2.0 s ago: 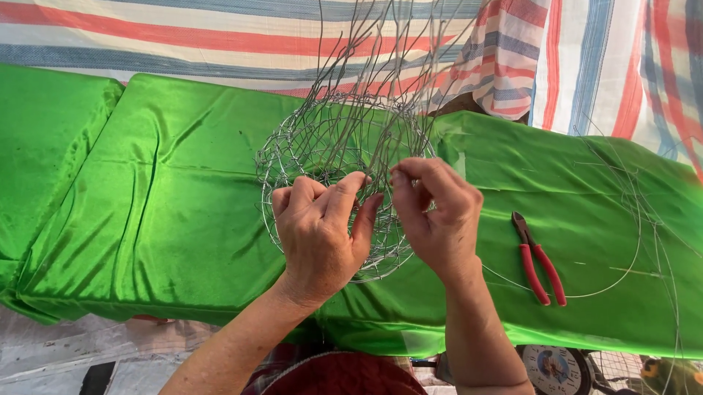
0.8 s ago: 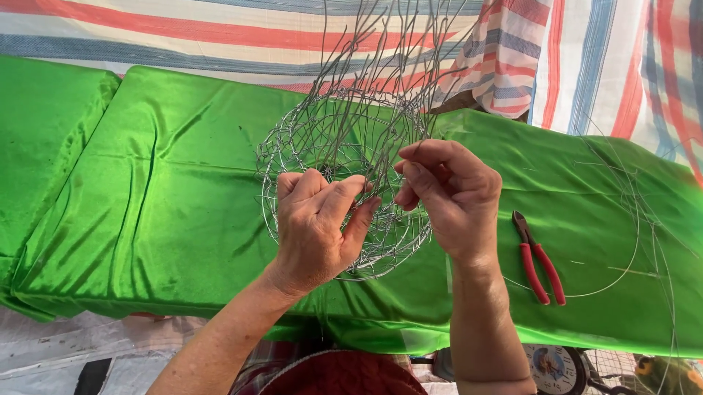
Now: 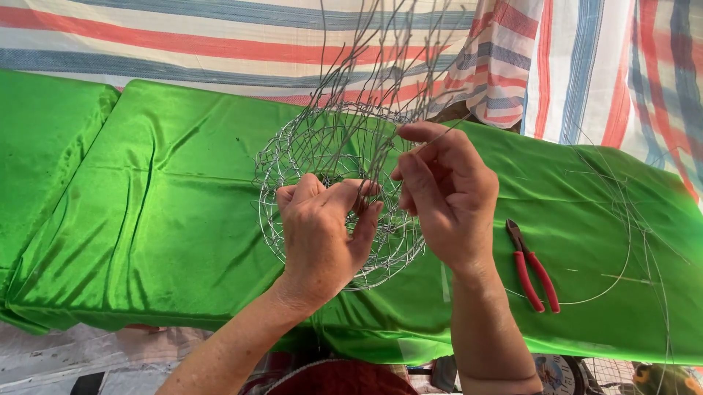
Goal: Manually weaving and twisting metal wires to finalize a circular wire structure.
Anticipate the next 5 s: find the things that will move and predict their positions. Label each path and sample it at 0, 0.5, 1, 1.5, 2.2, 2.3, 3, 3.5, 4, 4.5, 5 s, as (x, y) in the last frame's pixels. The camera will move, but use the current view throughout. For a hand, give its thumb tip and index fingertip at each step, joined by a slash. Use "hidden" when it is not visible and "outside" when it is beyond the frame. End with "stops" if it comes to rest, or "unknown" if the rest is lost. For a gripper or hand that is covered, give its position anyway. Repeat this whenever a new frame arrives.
left hand: (379, 203)/(373, 198) (377, 204)/(370, 200) (380, 202)/(373, 192) (379, 201)/(377, 188) (385, 199)/(379, 204) (384, 202)/(377, 203) (387, 208)/(386, 198) (369, 199)/(384, 177) (369, 196)/(371, 192) (361, 198)/(374, 189) (356, 194)/(365, 184)
right hand: (407, 157)/(402, 137) (422, 150)/(417, 159) (410, 199)/(411, 190) (398, 200)/(390, 177) (390, 191)/(387, 189) (388, 189)/(385, 189) (410, 197)/(405, 198) (397, 201)/(388, 191) (388, 200)/(384, 202) (378, 193)/(375, 192) (375, 185)/(373, 190)

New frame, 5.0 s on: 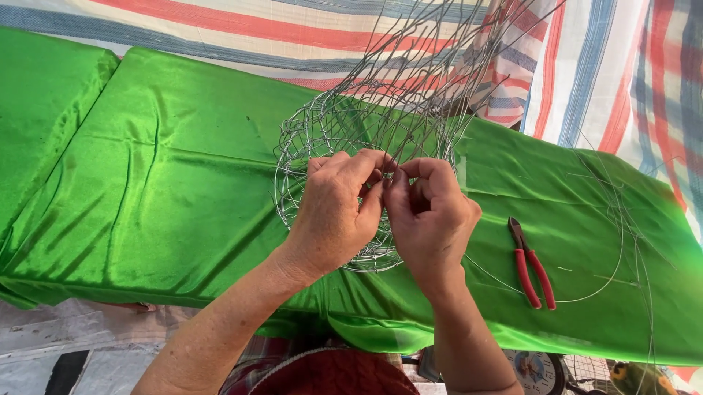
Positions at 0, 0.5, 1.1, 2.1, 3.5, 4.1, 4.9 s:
left hand: (381, 181)/(392, 171) (385, 188)/(399, 174) (397, 175)/(401, 173) (402, 192)/(404, 197) (374, 170)/(388, 153) (371, 165)/(373, 147) (397, 168)/(410, 146)
right hand: (402, 172)/(401, 177) (404, 174)/(403, 175) (416, 169)/(417, 168) (418, 173)/(415, 180) (397, 196)/(391, 184) (401, 194)/(397, 179) (397, 192)/(400, 179)

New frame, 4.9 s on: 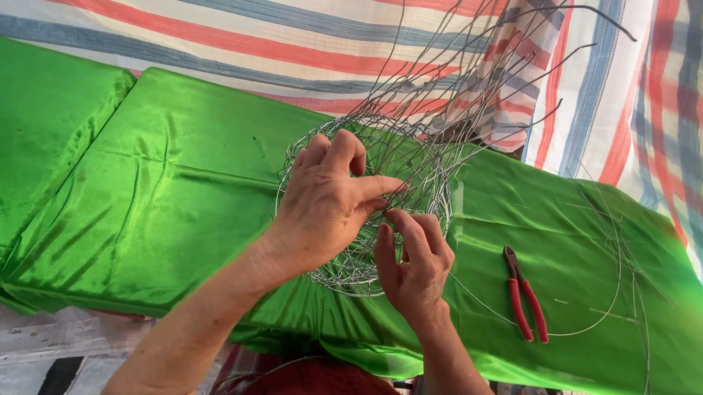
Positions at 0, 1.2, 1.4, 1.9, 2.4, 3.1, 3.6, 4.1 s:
round woven wire basket: (366, 197) (371, 205) (371, 205) (373, 208) (372, 213) (360, 204) stops
left hand: (386, 202)/(399, 183) (387, 189)/(382, 202) (392, 180)/(382, 185) (391, 172)/(378, 176) (405, 186)/(392, 197) (368, 213)/(368, 211) (351, 207)/(351, 204) (353, 207)/(358, 199)
right hand: (386, 226)/(389, 213) (394, 225)/(392, 213) (393, 229)/(390, 209) (392, 229)/(391, 216) (391, 233)/(391, 220) (382, 231)/(395, 213) (369, 226)/(382, 209) (367, 227)/(382, 211)

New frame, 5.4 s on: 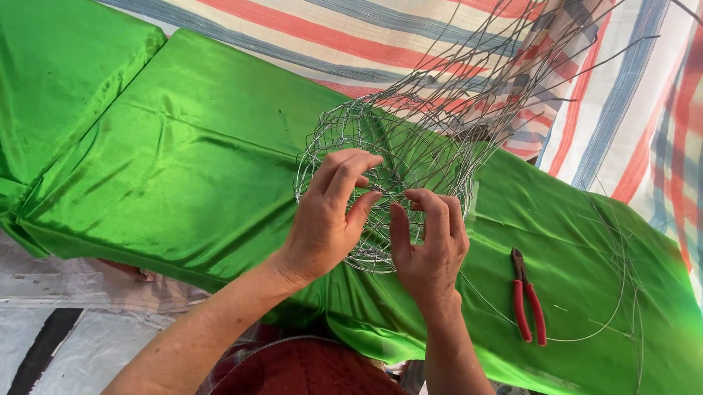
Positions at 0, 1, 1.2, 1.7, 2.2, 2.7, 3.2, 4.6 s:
round woven wire basket: (388, 179) (434, 179) (452, 184) (388, 167) (385, 159) (387, 173) (389, 186) (391, 189)
left hand: (378, 190)/(382, 160) (386, 223)/(364, 139) (381, 240)/(371, 160) (356, 210)/(323, 128) (352, 183)/(320, 126) (347, 199)/(326, 134) (316, 216)/(311, 137) (360, 206)/(360, 189)
right hand: (396, 203)/(409, 189) (539, 190)/(543, 161) (560, 193)/(560, 156) (464, 189)/(473, 163) (403, 318)/(401, 308) (462, 235)/(450, 216) (441, 277)/(466, 242) (454, 233)/(478, 213)

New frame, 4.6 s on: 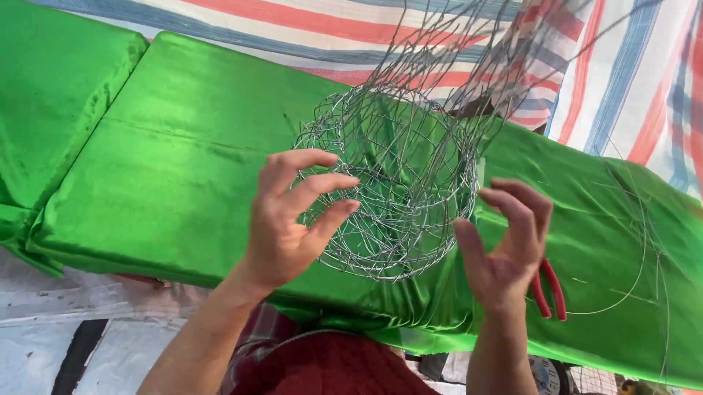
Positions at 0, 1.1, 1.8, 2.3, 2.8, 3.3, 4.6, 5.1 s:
round woven wire basket: (387, 181) (387, 182) (380, 186) (382, 186) (380, 185) (347, 189) (384, 184) (384, 177)
left hand: (356, 201)/(354, 184) (391, 204)/(392, 179) (385, 207)/(384, 185) (383, 177)/(381, 170) (388, 181)/(392, 177) (388, 182)/(389, 175) (368, 168)/(387, 143) (361, 149)/(373, 130)
right hand: (459, 219)/(483, 196) (423, 204)/(428, 193) (417, 207)/(421, 200) (418, 206)/(423, 198) (400, 167)/(405, 150) (410, 168)/(415, 171) (463, 191)/(469, 157) (441, 199)/(466, 167)

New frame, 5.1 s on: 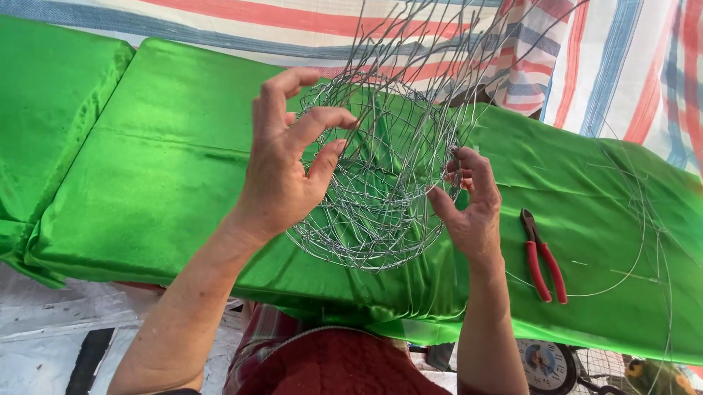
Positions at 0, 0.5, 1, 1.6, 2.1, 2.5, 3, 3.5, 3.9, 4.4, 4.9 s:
round woven wire basket: (371, 170) (369, 170) (369, 165) (392, 133) (375, 166) (369, 171) (380, 175) (376, 177) (373, 174) (375, 175) (369, 182)
left hand: (343, 143)/(352, 123) (326, 135)/(335, 88) (237, 177)/(223, 160) (257, 300)/(250, 265) (316, 245)/(283, 176) (361, 224)/(348, 202) (376, 219)/(379, 208) (369, 227)/(365, 222) (382, 251)/(358, 229) (377, 243)/(369, 221) (339, 268)/(327, 255)
right hand: (430, 188)/(453, 155) (420, 190)/(448, 158) (441, 174)/(478, 143) (482, 160)/(508, 145) (439, 200)/(470, 187) (433, 225)/(434, 212) (428, 237)/(432, 219) (423, 239)/(427, 222) (417, 239)/(425, 224) (412, 245)/(425, 227) (407, 246)/(418, 232)

